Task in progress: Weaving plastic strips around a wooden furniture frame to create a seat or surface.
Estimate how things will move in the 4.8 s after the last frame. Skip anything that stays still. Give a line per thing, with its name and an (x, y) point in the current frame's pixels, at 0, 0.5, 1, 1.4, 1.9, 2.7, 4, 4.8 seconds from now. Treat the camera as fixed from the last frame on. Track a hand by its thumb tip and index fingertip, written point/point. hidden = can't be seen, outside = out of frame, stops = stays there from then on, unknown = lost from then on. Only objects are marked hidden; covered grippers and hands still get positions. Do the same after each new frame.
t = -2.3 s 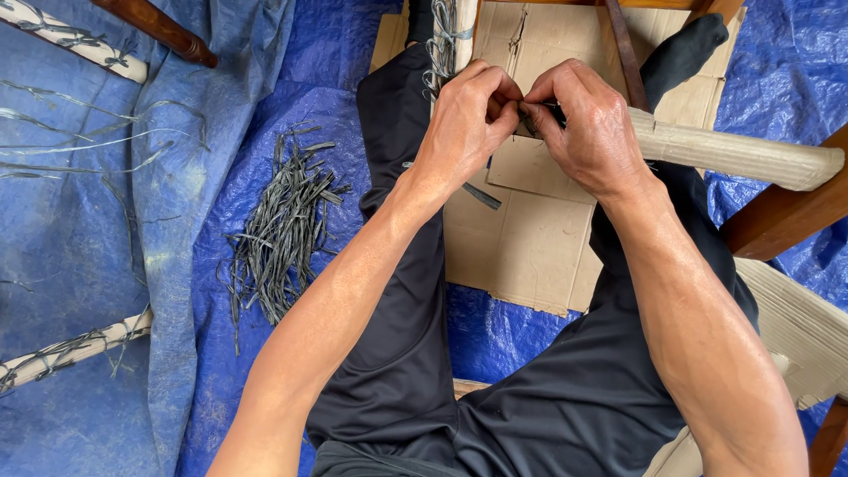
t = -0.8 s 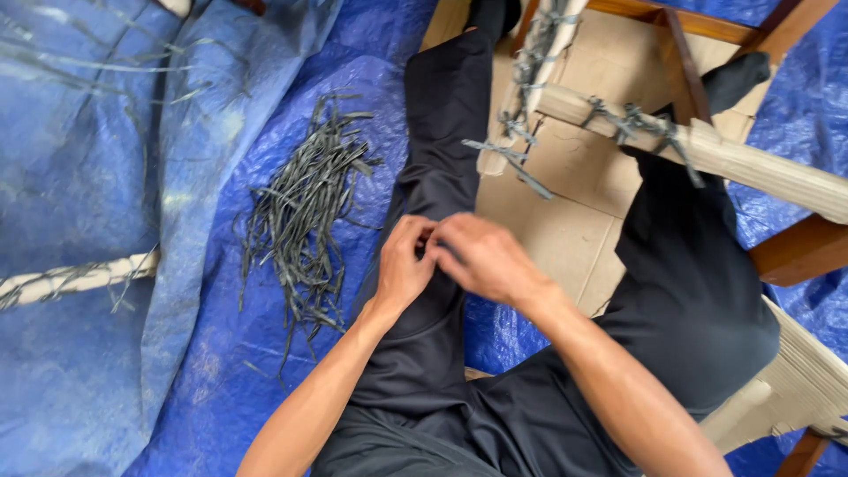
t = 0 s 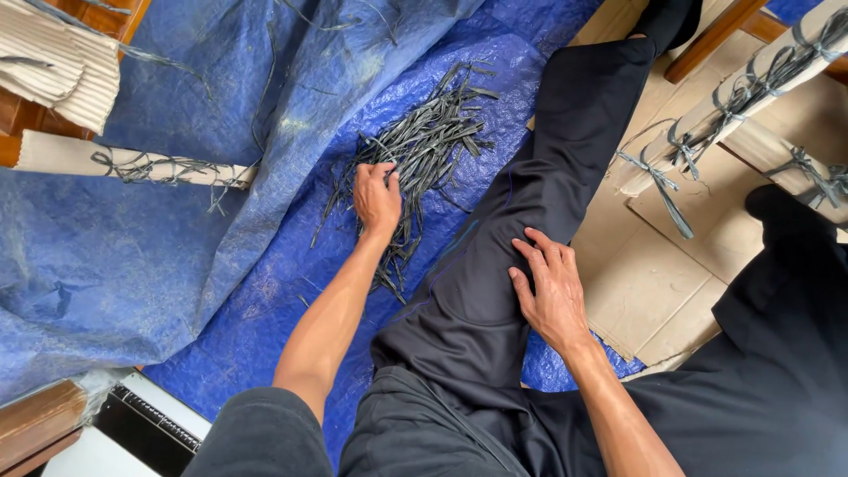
gray plastic strip: hidden (400, 163) (604, 231) (765, 329) outside outside outside outside
left hand: (395, 172)/(390, 165) (408, 168)/(400, 175) (573, 254)/(572, 255) (617, 295)/(616, 296) outside outside outside outside
right hand: (514, 272)/(518, 241) (517, 268)/(520, 239) (602, 246)/(588, 226) outside/(827, 318) outside outside outside outside

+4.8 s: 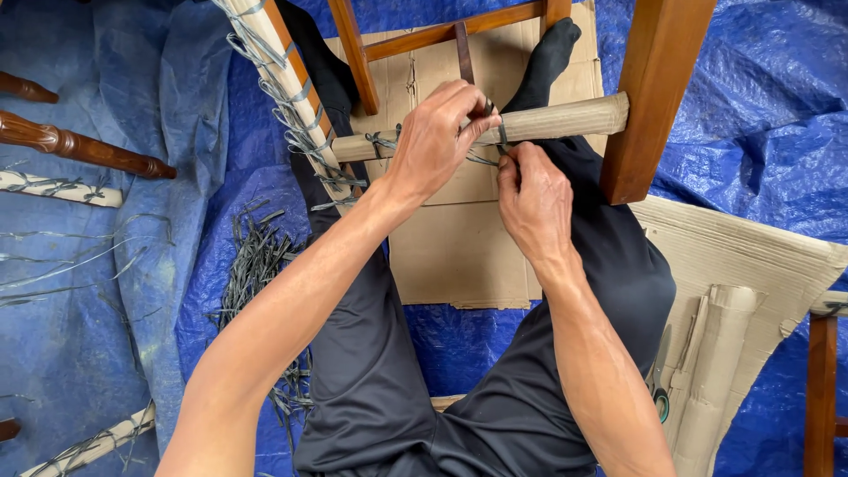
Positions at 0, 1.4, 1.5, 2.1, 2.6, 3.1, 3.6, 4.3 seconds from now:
gray plastic strip: (502, 134) (504, 128) (508, 125) (500, 139) (516, 138) (510, 131) (523, 131) (542, 130)
left hand: (499, 121)/(478, 115) (507, 158)/(500, 150) (514, 153)/(509, 143) (490, 136)/(497, 124) (521, 109)/(497, 123) (507, 91)/(489, 102) (501, 92)/(493, 94) (408, 268)/(410, 264)
right hand: (507, 159)/(511, 158) (512, 136)/(507, 121) (500, 150)/(499, 128) (505, 143)/(499, 132) (512, 131)/(517, 127) (510, 159)/(516, 164) (540, 166)/(528, 176) (536, 172)/(538, 171)

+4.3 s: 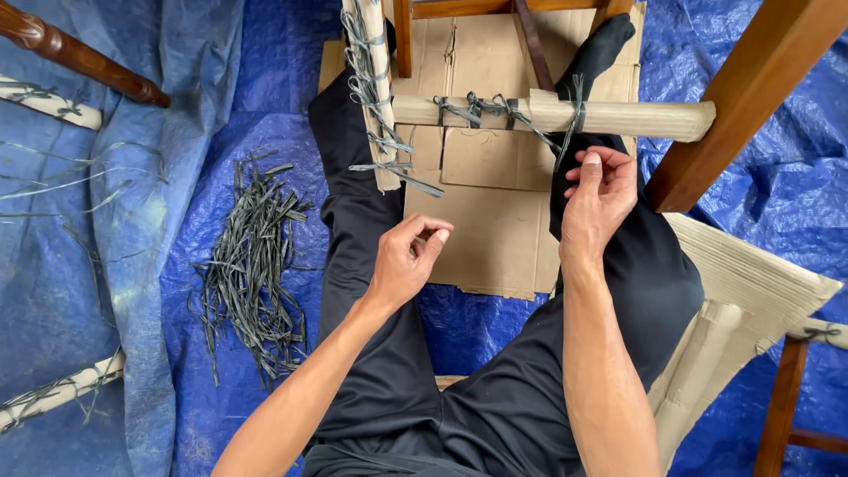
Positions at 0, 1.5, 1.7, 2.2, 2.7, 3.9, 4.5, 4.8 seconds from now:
gray plastic strip: hidden hidden hidden (227, 274) (189, 273) (537, 222) (615, 151) (624, 162)
thin dark plastic strip: hidden hidden hidden hidden (245, 311) (496, 266) (539, 259) (539, 259)
left hand: (444, 232)/(446, 228) (232, 281)/(224, 278) (242, 279)/(222, 277) (232, 269)/(235, 274) (174, 268)/(190, 271) (482, 302)/(467, 300) (635, 124)/(636, 112) (675, 95)/(642, 92)
right hand: (591, 153)/(592, 153) (344, 315)/(354, 311) (344, 315)/(352, 311) (346, 313)/(354, 310) (348, 310)/(356, 306) (533, 236)/(524, 235) (638, 127)/(628, 130) (647, 121)/(633, 125)

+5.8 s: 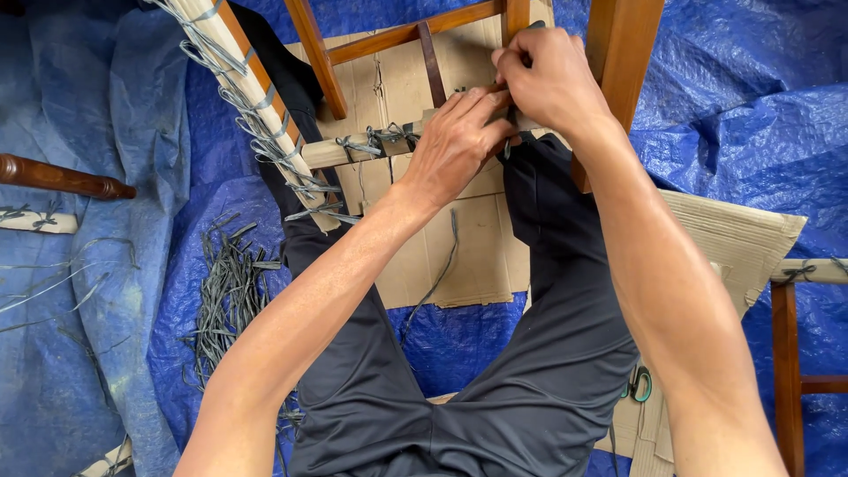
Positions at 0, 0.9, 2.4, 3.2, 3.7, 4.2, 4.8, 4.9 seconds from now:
gray plastic strip: (509, 117) (505, 120) (503, 114) (526, 120) (518, 134) stops
left hand: (508, 140)/(510, 131) (506, 78)/(493, 88) (506, 156)/(495, 145) (526, 98)/(525, 98) (516, 103)/(504, 103) (522, 97)/(501, 110) (517, 111)/(511, 117) (521, 110)/(514, 117)
right hand: (499, 51)/(507, 71) (497, 114)/(496, 92) (517, 121)/(520, 117) (514, 122)/(508, 124) (524, 125)/(527, 125) (520, 116)/(528, 121) stops

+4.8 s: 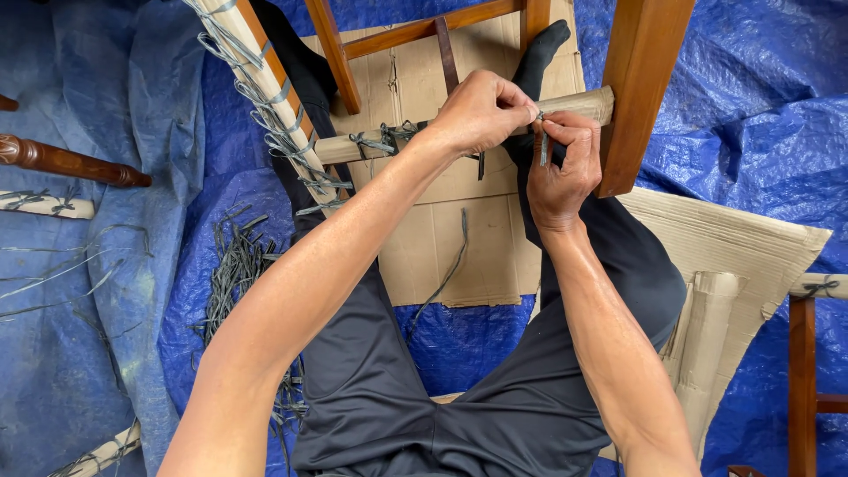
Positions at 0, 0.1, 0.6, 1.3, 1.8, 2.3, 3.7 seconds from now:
gray plastic strip: (542, 127) (540, 133) (528, 122) (524, 115) (519, 111) (517, 116) (535, 118)
left hand: (536, 113)/(529, 119) (540, 113)/(533, 119) (535, 90)/(520, 93) (524, 119)/(511, 110) (514, 118)/(499, 112) (517, 111)/(533, 83) (531, 118)/(530, 112)
right hand: (539, 122)/(549, 127) (539, 123)/(549, 130) (530, 141)/(540, 145) (529, 99)/(528, 106) (530, 101)/(531, 112) (527, 115)/(528, 113) (542, 121)/(546, 125)

